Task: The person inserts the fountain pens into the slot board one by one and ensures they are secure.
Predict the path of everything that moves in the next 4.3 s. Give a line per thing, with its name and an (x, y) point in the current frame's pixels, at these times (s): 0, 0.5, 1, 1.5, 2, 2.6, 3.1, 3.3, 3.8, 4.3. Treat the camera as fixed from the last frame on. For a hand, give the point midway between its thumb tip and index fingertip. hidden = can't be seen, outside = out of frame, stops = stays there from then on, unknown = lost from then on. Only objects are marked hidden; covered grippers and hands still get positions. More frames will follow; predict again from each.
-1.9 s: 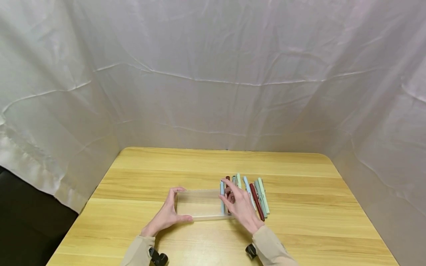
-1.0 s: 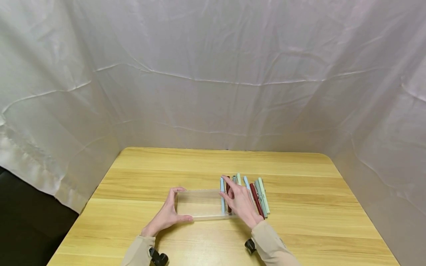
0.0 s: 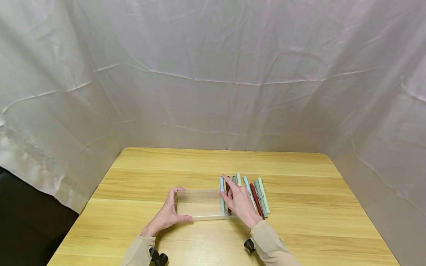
right hand: (222, 184) (223, 184) (236, 184) (253, 185) (264, 186) (270, 189) (269, 189) stops

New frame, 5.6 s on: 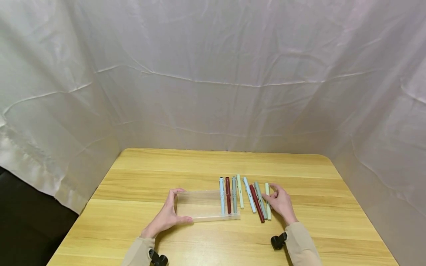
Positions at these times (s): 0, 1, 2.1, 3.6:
pale green fountain pen: (268, 201) (268, 202) (267, 198) (243, 197)
right hand: (268, 189) (269, 190) (271, 185) (246, 184)

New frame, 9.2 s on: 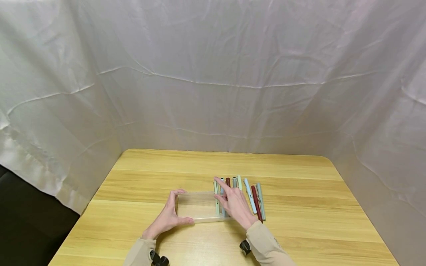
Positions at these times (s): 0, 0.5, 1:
right hand: (215, 186) (219, 187) (237, 189)

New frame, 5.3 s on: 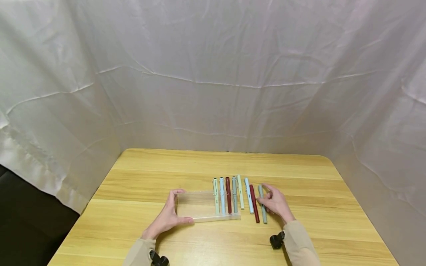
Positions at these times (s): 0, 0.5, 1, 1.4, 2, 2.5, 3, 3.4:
grey-green fountain pen: (263, 205) (263, 205) (263, 205) (263, 204) (261, 200) (257, 196) (248, 192) (239, 191)
right hand: (261, 191) (261, 192) (262, 192) (263, 191) (263, 187) (258, 183) (250, 180) (243, 180)

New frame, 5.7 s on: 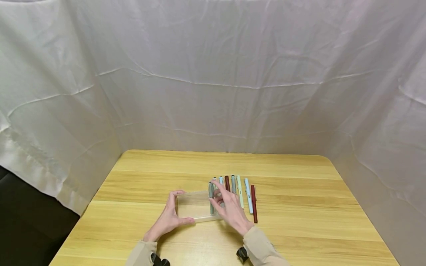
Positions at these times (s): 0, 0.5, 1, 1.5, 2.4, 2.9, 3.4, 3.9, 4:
right hand: (211, 191) (210, 192) (210, 191) (211, 188) (209, 187) (209, 187) (211, 187) (218, 189) (220, 189)

